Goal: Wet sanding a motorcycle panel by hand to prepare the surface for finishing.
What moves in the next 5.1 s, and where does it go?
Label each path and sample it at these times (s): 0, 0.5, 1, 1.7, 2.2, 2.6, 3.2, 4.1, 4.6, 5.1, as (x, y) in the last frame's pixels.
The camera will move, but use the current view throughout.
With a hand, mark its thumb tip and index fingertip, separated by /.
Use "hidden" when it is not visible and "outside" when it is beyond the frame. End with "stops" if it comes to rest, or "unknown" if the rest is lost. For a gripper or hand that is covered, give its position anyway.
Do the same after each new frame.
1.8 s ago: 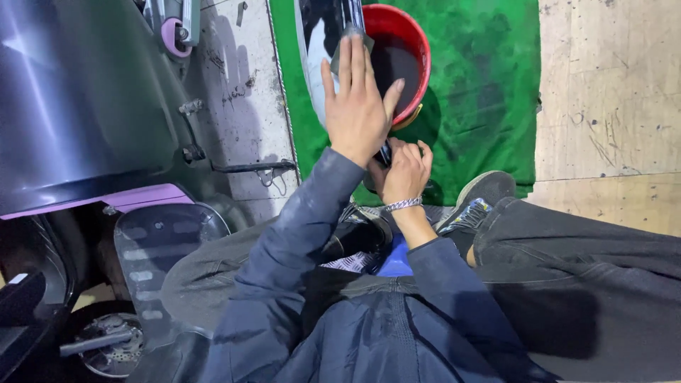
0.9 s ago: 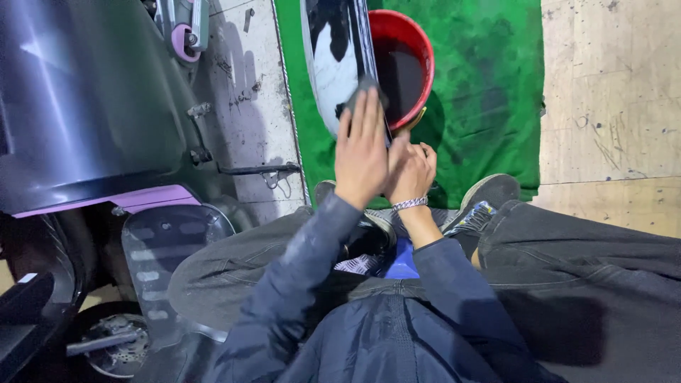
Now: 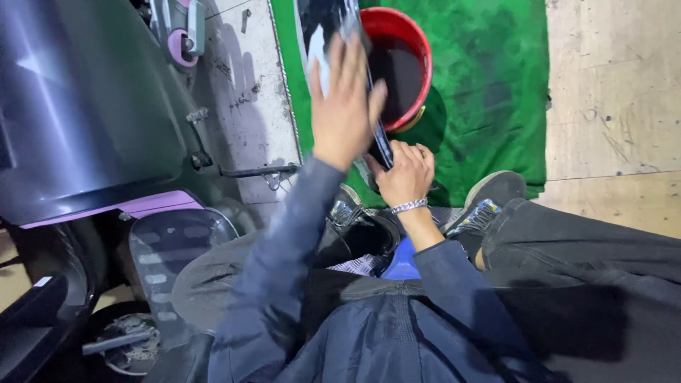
dark gray sandpaper: (352, 36) (351, 76) (366, 117) (356, 101) (356, 110) (361, 119) (357, 95) (357, 109) (357, 99) (359, 103)
left hand: (382, 85)/(362, 43) (403, 114)/(365, 80) (383, 137)/(374, 119) (361, 93)/(337, 82) (366, 104)/(351, 108) (369, 114)/(356, 124) (363, 91)/(351, 106) (368, 102)/(351, 116) (367, 91)/(351, 104) (369, 96)/(350, 108)
right hand: (370, 157)/(388, 152) (381, 152)/(388, 155) (383, 154)/(386, 145) (367, 161)/(384, 150) (364, 161)/(386, 147) (380, 159)/(385, 148) (373, 160)/(388, 150) (379, 160)/(388, 144) (369, 161)/(388, 149) (370, 161)/(388, 148)

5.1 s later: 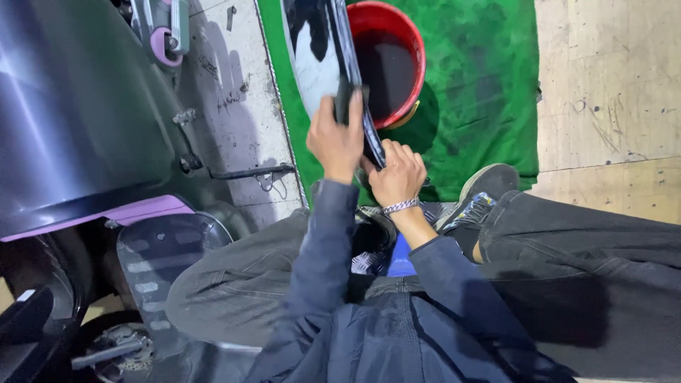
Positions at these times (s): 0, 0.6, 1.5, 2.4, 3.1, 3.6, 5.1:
dark gray sandpaper: (350, 101) (346, 75) (334, 19) (352, 103) (354, 116) stops
black and gray motorcycle panel: (323, 60) (327, 56) (344, 75) (327, 63) (328, 66) (329, 63) (330, 71)
left hand: (360, 94)/(341, 107) (355, 71)/(338, 89) (340, 15)/(325, 29) (363, 99)/(345, 114) (363, 111)/(345, 118) (360, 115)/(344, 115) (364, 113)/(349, 124)

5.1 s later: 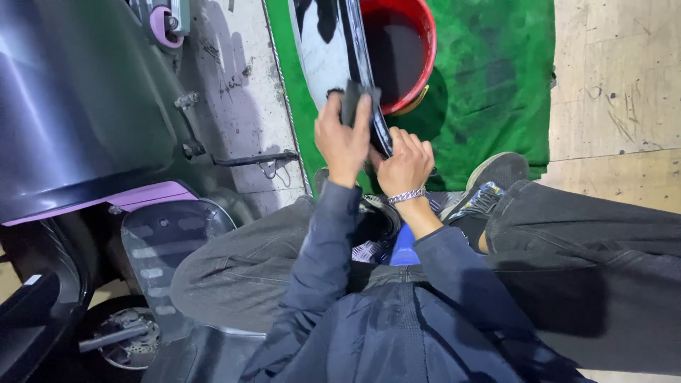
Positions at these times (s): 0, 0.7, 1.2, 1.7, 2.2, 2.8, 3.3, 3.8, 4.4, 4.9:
dark gray sandpaper: (360, 102) (361, 91) (355, 73) (353, 49) (347, 25) (355, 45) (361, 87) (351, 36) (345, 8) (351, 5)
black and gray motorcycle panel: (335, 51) (337, 50) (334, 45) (330, 37) (361, 58) (332, 28) (335, 42) (337, 20) (362, 54) (365, 64)
left hand: (370, 96)/(353, 108) (370, 88)/(353, 96) (362, 71)/(345, 78) (359, 48)/(341, 59) (356, 19)/(337, 29) (364, 44)/(342, 45) (371, 81)/(353, 90) (361, 31)/(346, 44) (355, 6)/(337, 18) (358, 3)/(340, 9)
right hand: (364, 144)/(391, 132) (375, 147)/(390, 130) (369, 140)/(389, 134) (370, 140)/(391, 130) (371, 138)/(389, 134) (372, 141)/(391, 133) (374, 142)/(391, 128) (371, 139)/(391, 131) (374, 135)/(392, 130) (377, 138)/(397, 134)

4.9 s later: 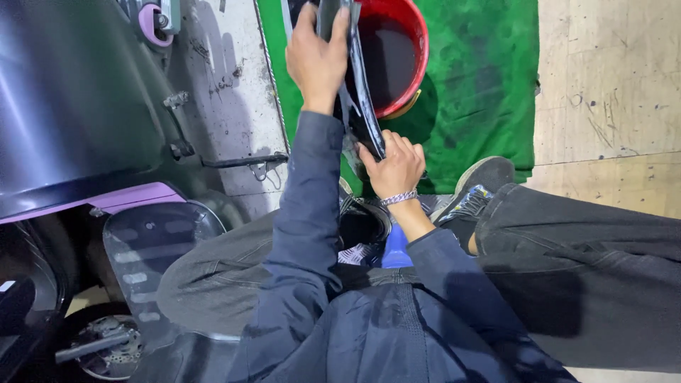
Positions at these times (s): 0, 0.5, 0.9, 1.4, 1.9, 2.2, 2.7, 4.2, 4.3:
dark gray sandpaper: (336, 15) (338, 21) (339, 37) (336, 10) (333, 2) (349, 68) (339, 12) (368, 122) (377, 123)
black and gray motorcycle panel: (350, 72) (356, 75) (322, 27) (355, 75) (356, 71) (327, 46) (360, 74) (324, 64) (318, 65)
left hand: (343, 13)/(325, 18) (349, 22)/(329, 24) (349, 35)/(333, 48) (344, 8)/outside outside (358, 64)/(340, 74) (351, 11)/outside (379, 121)/(365, 125) (380, 122)/(370, 124)
right hand: (362, 145)/(381, 140) (360, 144)/(381, 136) (362, 146)/(382, 136) (362, 146)/(383, 135) (365, 146)/(383, 136) (363, 146)/(382, 140) (364, 143)/(384, 136) (381, 138)/(389, 119) (395, 125)/(401, 118)

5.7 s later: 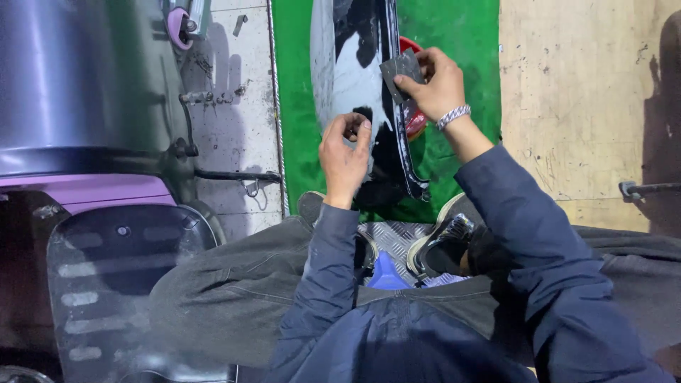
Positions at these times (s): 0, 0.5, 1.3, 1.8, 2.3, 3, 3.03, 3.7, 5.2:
dark gray sandpaper: (401, 77) (404, 91) (407, 119) (387, 121) (391, 93) (398, 54) (398, 49) (393, 66) (409, 72)
black and gray motorcycle panel: (360, 77) (353, 70) (353, 80) (366, 83) (383, 53) (382, 43) (382, 39) (378, 49) (382, 52)
left hand: (367, 126)/(362, 122) (371, 117)/(364, 108) (386, 113)/(378, 106) (394, 114)/(385, 114) (401, 90)/(395, 73) (405, 27)/(402, 17) (403, 24)/(400, 14) (389, 86)/(407, 61) (406, 92)/(414, 87)
right hand: (400, 82)/(414, 62) (408, 98)/(418, 56) (408, 137)/(414, 111) (399, 143)/(406, 126) (416, 123)/(419, 105) (411, 120)/(413, 109) (411, 119)/(413, 109) (409, 125)/(410, 116) (418, 136)/(428, 132)

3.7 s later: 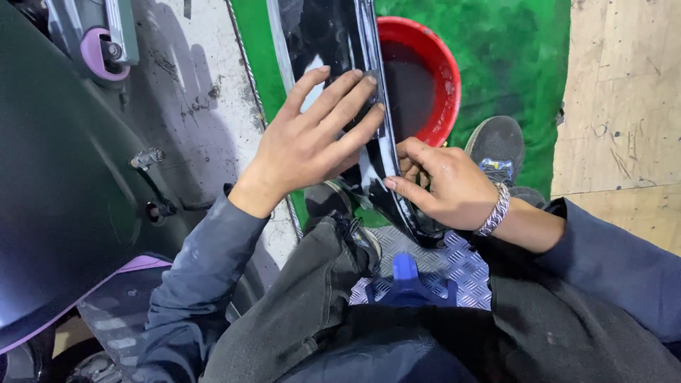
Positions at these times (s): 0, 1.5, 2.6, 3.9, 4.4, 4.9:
dark gray sandpaper: (362, 110) (383, 128) (376, 128) (370, 60) (377, 110) (383, 151)
black and gray motorcycle panel: (338, 74) (345, 83) (339, 84) (351, 118) (345, 79) (339, 92)
left hand: (361, 136)/(380, 105) (380, 163)/(390, 155) (376, 165)/(383, 158) (371, 90)/(385, 77) (377, 128)/(389, 126) (376, 183)/(391, 176)
right hand: (393, 183)/(396, 164) (404, 203)/(417, 196) (400, 211)/(407, 207) (404, 200)/(412, 192) (401, 205)/(412, 197) (400, 206)/(410, 201)

